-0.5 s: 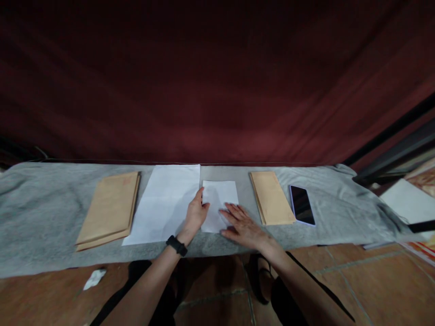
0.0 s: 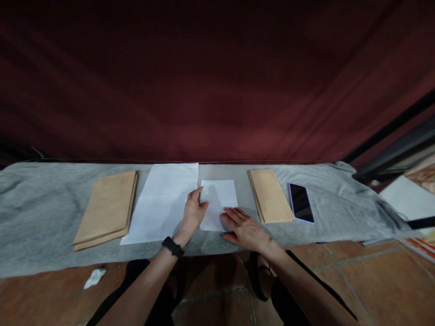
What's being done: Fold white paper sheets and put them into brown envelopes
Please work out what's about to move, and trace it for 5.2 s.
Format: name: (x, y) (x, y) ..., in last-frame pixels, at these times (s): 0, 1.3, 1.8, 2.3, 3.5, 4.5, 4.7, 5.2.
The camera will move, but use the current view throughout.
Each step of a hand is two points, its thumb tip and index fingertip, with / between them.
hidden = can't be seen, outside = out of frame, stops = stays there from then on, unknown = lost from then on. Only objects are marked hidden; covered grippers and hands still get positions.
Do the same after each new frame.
small white paper sheet: (218, 205) (218, 201) (219, 195) (219, 195) (219, 200) stops
left hand: (205, 203)/(202, 189) (204, 217)/(210, 214) (204, 200)/(204, 204) (203, 196)/(202, 198) (203, 200)/(202, 204) (203, 198)/(202, 198) (203, 199)/(201, 194) (204, 198)/(204, 198)
right hand: (225, 237)/(221, 217) (236, 214)/(233, 215) (237, 199)/(235, 203) (236, 193)/(235, 196) (236, 200)/(237, 203) (236, 199)/(240, 199) (235, 199)/(240, 197) (218, 206)/(218, 194)

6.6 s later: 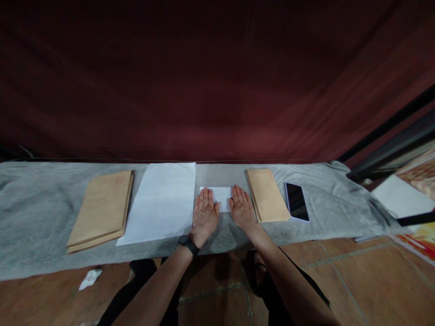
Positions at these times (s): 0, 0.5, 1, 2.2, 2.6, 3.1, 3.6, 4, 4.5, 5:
left hand: (216, 205)/(210, 192) (215, 210)/(220, 193) (219, 209)/(218, 196) (216, 202)/(211, 189) (216, 200)/(215, 188) (234, 205)/(237, 196) (232, 200)/(235, 191) (233, 212)/(236, 200) (232, 230)/(232, 211) (229, 233)/(223, 211)
right hand: (231, 201)/(233, 189) (218, 210)/(219, 196) (226, 207)/(228, 194) (231, 208)/(231, 195) (221, 226)/(220, 209) (217, 232)/(218, 217) (232, 220)/(221, 219) (237, 200)/(232, 195) (228, 209)/(223, 200) (228, 207)/(227, 193)

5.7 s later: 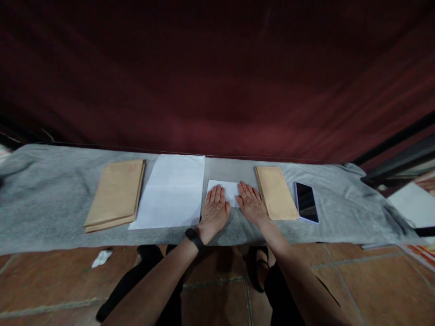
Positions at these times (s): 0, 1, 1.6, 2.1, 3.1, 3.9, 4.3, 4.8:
small white paper sheet: (225, 194) (225, 194) (223, 193) (224, 193) (229, 198) (227, 203) stops
left hand: (226, 203)/(223, 189) (240, 213)/(242, 200) (237, 209)/(238, 198) (229, 201)/(226, 188) (217, 205)/(223, 204) (233, 211)/(229, 194) (228, 210)/(220, 193) (236, 221)/(235, 204)
right hand: (238, 198)/(239, 186) (246, 196)/(243, 187) (240, 191)/(239, 187) (239, 191)/(240, 188) (251, 196)/(244, 197) (233, 206)/(233, 192) (237, 205)/(240, 191) (239, 206)/(239, 192)

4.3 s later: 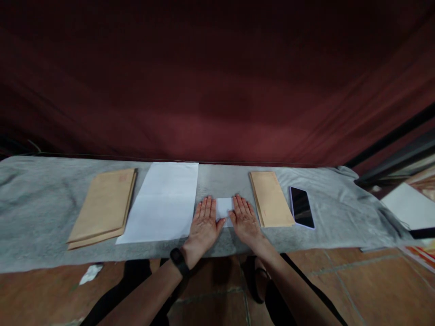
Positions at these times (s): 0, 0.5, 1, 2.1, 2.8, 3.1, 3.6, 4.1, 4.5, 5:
left hand: (223, 219)/(214, 201) (231, 231)/(230, 212) (226, 228)/(228, 211) (225, 226)/(226, 209) (226, 216)/(224, 201) (226, 215)/(224, 201) (210, 198)/(214, 199) (208, 199)/(211, 197) (208, 198)/(212, 195) (231, 218)/(228, 202)
right hand: (232, 213)/(234, 198) (233, 214)/(234, 199) (234, 214)/(236, 199) (236, 220)/(236, 207) (234, 209)/(233, 198) (235, 202)/(232, 198) (238, 196)/(233, 195) (238, 198)/(233, 193) (221, 216)/(225, 201) (234, 212)/(231, 199)

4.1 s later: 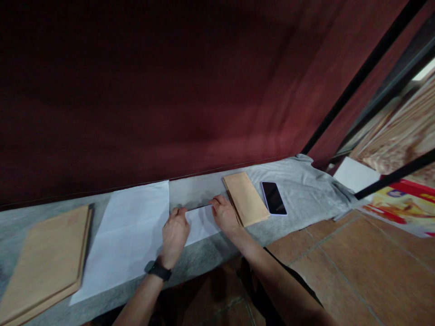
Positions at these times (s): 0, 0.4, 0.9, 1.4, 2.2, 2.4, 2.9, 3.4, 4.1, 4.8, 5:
left hand: (182, 217)/(187, 214) (182, 216)/(187, 211) (210, 230)/(205, 214) (211, 236)/(205, 217) (210, 237)/(208, 219) (208, 233)/(202, 216) (203, 229)/(193, 214) (209, 235)/(197, 214) (209, 236)/(200, 215) (206, 230)/(201, 213) (207, 231)/(198, 213)
right hand: (214, 207)/(208, 203) (199, 231)/(201, 214) (213, 222)/(208, 210) (219, 219)/(212, 208) (213, 219)/(207, 212) (210, 224)/(205, 211) (210, 225)/(210, 210) (215, 225)/(213, 210) (220, 218)/(217, 219) (211, 226)/(209, 210) (212, 225)/(210, 210)

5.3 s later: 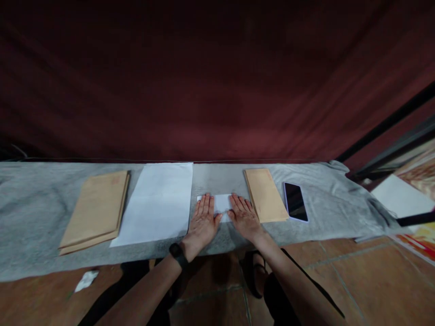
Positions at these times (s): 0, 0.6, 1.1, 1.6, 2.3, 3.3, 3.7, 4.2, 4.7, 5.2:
small white paper sheet: (217, 209) (216, 209) (216, 210) (217, 208) (218, 208) (217, 190) (222, 201) (221, 198) (220, 204) (219, 203)
left hand: (220, 214)/(213, 198) (225, 225)/(220, 202) (224, 223)/(222, 205) (219, 219)/(222, 207) (207, 207)/(212, 200) (202, 196)/(201, 190) (203, 197)/(203, 193) (211, 213)/(211, 209) unknown
right hand: (230, 213)/(231, 198) (231, 213)/(231, 198) (230, 213)/(231, 198) (242, 211)/(231, 199) (236, 204)/(232, 194) (243, 190)/(240, 187) (249, 187)/(245, 184) (244, 188)/(239, 178) (219, 221)/(216, 206) (225, 223)/(218, 205)

